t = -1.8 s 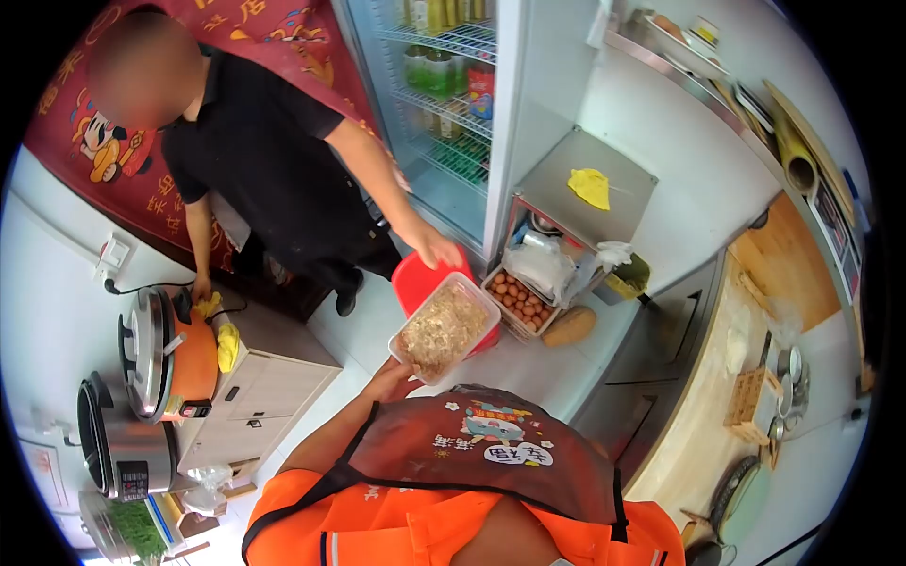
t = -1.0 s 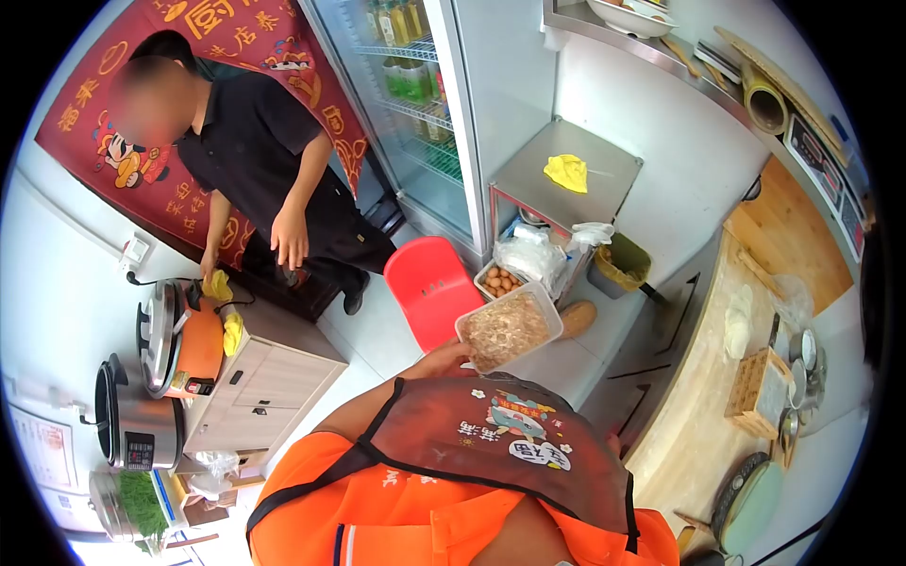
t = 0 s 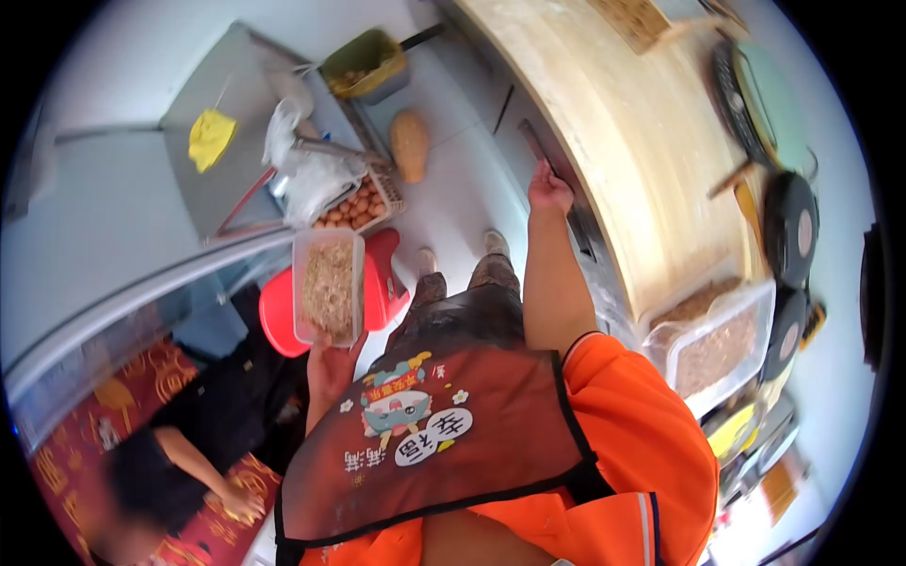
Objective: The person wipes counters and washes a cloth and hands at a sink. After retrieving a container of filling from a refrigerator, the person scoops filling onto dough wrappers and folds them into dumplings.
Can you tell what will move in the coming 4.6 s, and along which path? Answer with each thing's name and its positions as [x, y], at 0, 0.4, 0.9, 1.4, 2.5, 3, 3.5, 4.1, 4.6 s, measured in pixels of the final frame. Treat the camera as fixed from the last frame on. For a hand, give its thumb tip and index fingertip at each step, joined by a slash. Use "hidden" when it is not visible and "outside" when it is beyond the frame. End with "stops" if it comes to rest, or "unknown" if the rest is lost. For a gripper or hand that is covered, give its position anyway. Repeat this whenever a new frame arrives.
small clear container of pale filling: [328, 287] [311, 278] [384, 277] [448, 272] [465, 200] [550, 179] [574, 181] hidden hidden
stainless steel refrigerator door: [555, 191] [518, 275] [518, 333] [551, 356] [582, 297] stops
translucent plastic container lid: hidden hidden hidden hidden hidden [573, 197] [581, 187] [579, 178] [576, 179]
left hand: [328, 340]/[327, 309] [299, 327]/[299, 291] [363, 315]/[369, 292] [426, 300]/[432, 282] [447, 215]/[444, 201] [531, 186]/[529, 180] [544, 185]/[546, 186] [559, 181]/[557, 162] [559, 178]/[564, 161]
right hand: [551, 177]/[556, 163] [506, 267]/[498, 256] [521, 365]/[512, 349] [539, 415]/[552, 414] [567, 158]/[565, 161] [567, 217]/[571, 217] [577, 201]/[572, 203] [581, 197]/[574, 200] [575, 189]/[593, 189]

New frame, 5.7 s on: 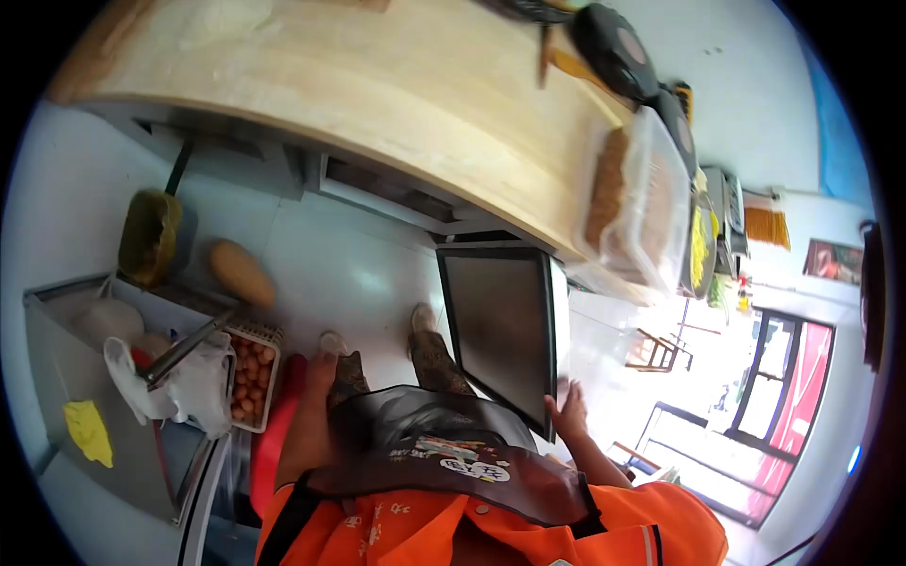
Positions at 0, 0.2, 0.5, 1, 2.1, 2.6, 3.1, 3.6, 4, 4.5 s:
stainless steel refrigerator door: [503, 328] [505, 326] [513, 337] [523, 368] [518, 324] [518, 321] [519, 334] [527, 345] [526, 352] [544, 372]
medium clear container of orange-brown filling: hidden hidden hidden hidden hidden hidden [391, 274] [396, 303] [387, 300] [369, 336]
left hand: [333, 356]/[330, 361] [328, 368]/[328, 373] [340, 415]/[338, 413] [371, 445]/[367, 441] [448, 178]/[441, 184] [444, 183]/[436, 186] [378, 305]/[375, 304] [384, 338]/[384, 332] [376, 338]/[372, 331] [366, 379]/[364, 360]
right hand: [545, 399]/[573, 377] [536, 408]/[567, 389] [552, 415]/[570, 391] [504, 431]/[525, 401] [529, 414]/[557, 393] [534, 411]/[562, 389] [538, 412]/[565, 389] [542, 411]/[569, 388] [535, 415]/[563, 394] [506, 433]/[537, 405]

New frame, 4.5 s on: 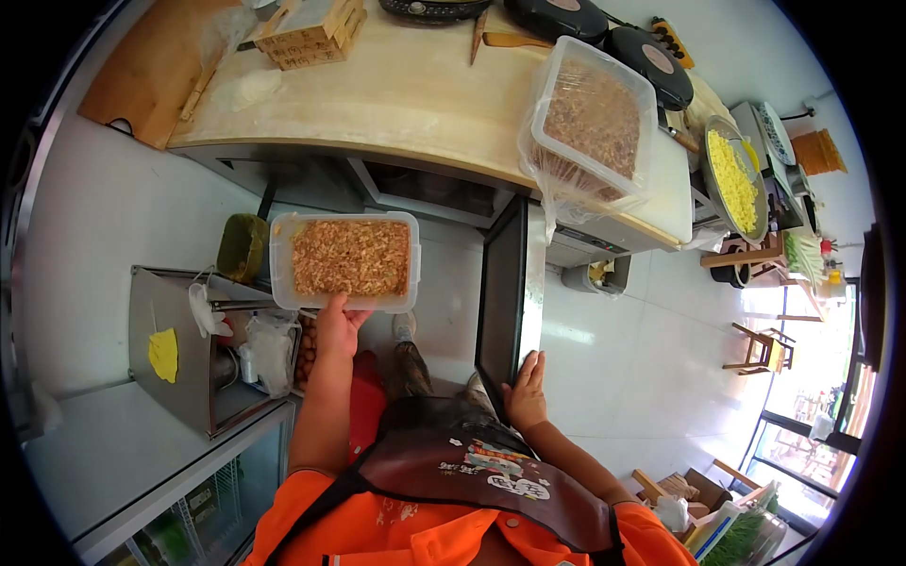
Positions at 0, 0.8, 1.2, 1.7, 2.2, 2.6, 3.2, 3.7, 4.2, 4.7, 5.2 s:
stainless steel refrigerator door: [511, 297] [504, 281] [501, 282] [511, 288] [507, 292] [502, 291] [424, 260] [415, 196] [415, 196] hidden hidden
medium clear container of orange-brown filling: [345, 260] [344, 263] [348, 282] [441, 194] hidden hidden hidden hidden hidden hidden hidden
sheet of clear plastic wrap: [587, 127] [587, 127] [587, 127] [587, 127] [587, 127] [587, 127] [587, 127] [587, 129] [619, 120] [627, 107] [595, 127]
left hand: [342, 293]/[349, 284] [337, 298]/[343, 290] [341, 313]/[344, 304] [435, 197]/[437, 198] [446, 160]/[450, 166] [417, 268]/[418, 280] [312, 373]/[311, 362] [418, 206]/[421, 193] [530, 145]/[516, 137] [563, 168]/[577, 134] [530, 177]/[529, 183]
right hand: [506, 385]/[538, 355] [478, 380]/[505, 352] [474, 384]/[486, 351] [506, 384]/[512, 353] [500, 392]/[506, 364] [489, 379]/[500, 347] [463, 329]/[482, 305] [516, 201]/[549, 215] [674, 189]/[669, 189] [656, 180]/[668, 192] [536, 223]/[552, 206]

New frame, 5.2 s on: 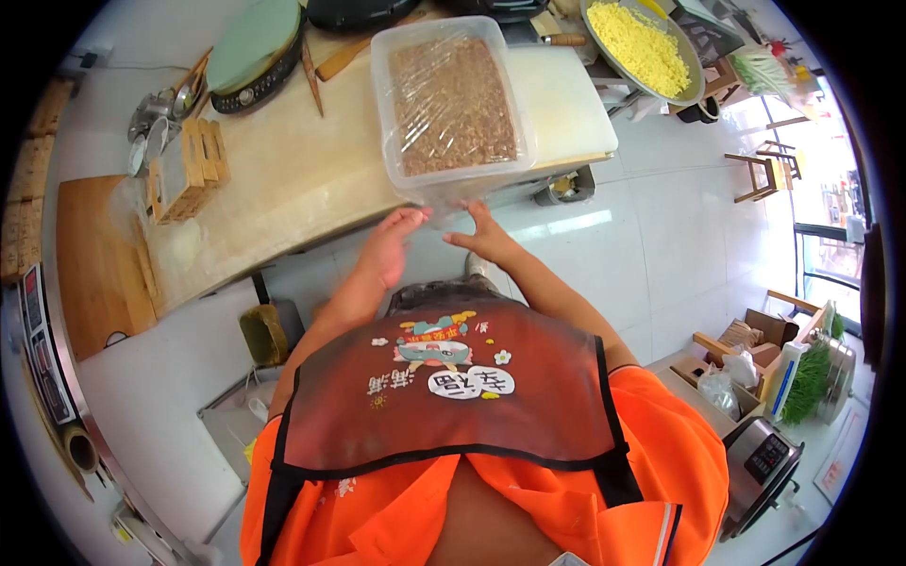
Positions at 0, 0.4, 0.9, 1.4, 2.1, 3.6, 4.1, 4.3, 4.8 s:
sheet of clear plastic wrap: [452, 116] [444, 118] [452, 78] [433, 76] [413, 74] stops
flat metal filling spatula: hidden hidden hidden hidden hidden [116, 466] [229, 138] [534, 79] [531, 163]
left hand: [415, 215]/[421, 215] [411, 231]/[395, 202] [380, 101]/[382, 102] [309, 102]/[279, 92] [138, 500]/[126, 504] [133, 479]/[127, 478] [188, 277]/[159, 269] [151, 229]/[147, 238] [152, 215]/[154, 214]
right hand: [450, 238]/[458, 207] [508, 252]/[508, 232] [526, 18]/[523, 9] [462, 45]/[446, 10] [227, 211]/[201, 210] [191, 373]/[191, 367] [237, 173]/[237, 185] [522, 104]/[536, 103] [508, 171]/[504, 178]

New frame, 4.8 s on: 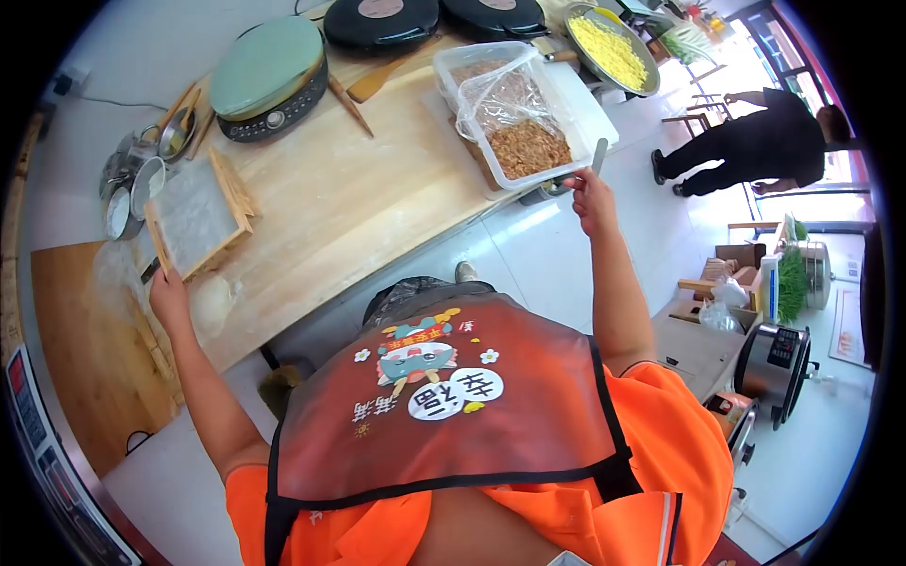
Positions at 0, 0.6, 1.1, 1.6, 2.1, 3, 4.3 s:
large clear tub of meat filling: [510, 116] [491, 113] stops
flat metal filling spatula: [597, 160] [552, 173] [490, 205] [511, 173] [486, 149] [481, 158] [485, 126]
square wooden steamer tray with liner: [195, 215] [344, 194] [340, 187] stops
round white dough wrapper: hidden hidden [208, 296] [213, 295] [226, 248] [371, 160] [452, 114]
left hand: [170, 269]/[169, 269] [300, 234]/[300, 236] [210, 281]/[198, 286] [194, 299]/[193, 297] [213, 249]/[218, 235] [352, 152]/[366, 138] [436, 107]/[443, 93]
right hand: [582, 168]/[576, 174] [528, 179]/[518, 187] [500, 225]/[496, 218] [530, 202]/[527, 192] [511, 154]/[510, 153] [491, 155]/[488, 158] [509, 157]/[501, 138]

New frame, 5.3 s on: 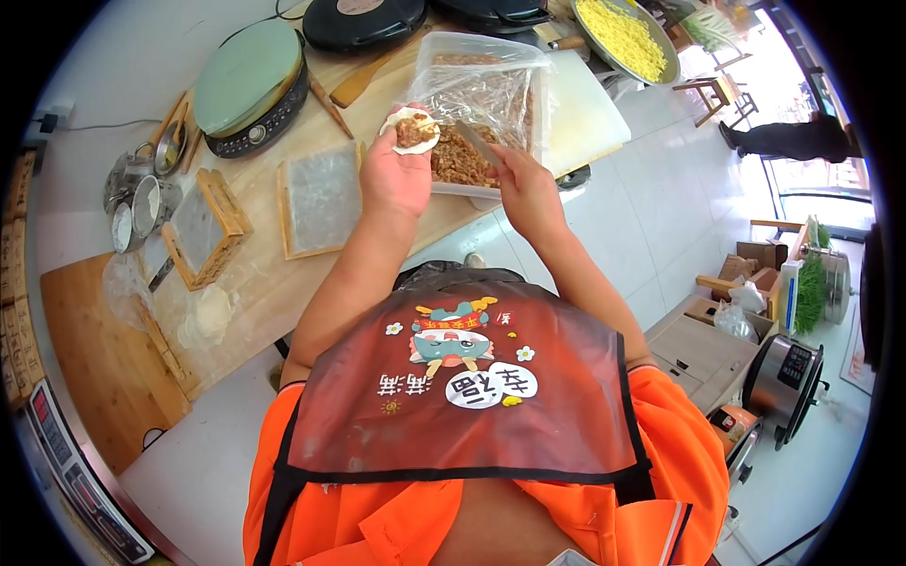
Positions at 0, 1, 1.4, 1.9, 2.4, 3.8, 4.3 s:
flat metal filling spatula: [478, 144] [470, 143] [469, 146] [499, 117] [458, 97] [571, 174] hidden
round white dough wrapper: [412, 130] [429, 134] [430, 139] [463, 150] [463, 187] [392, 151] [417, 190]
left hand: [392, 126]/[403, 108] [407, 127]/[422, 111] [407, 123]/[435, 114] [437, 123]/[473, 122] [463, 166]/[493, 151] [368, 126]/[403, 133] [407, 159]/[428, 175]
right hand: [503, 171]/[490, 148] [501, 172]/[485, 142] [518, 172]/[493, 149] [526, 181]/[526, 167] [478, 172]/[490, 161] [589, 138]/[545, 139] [517, 118]/[460, 158]

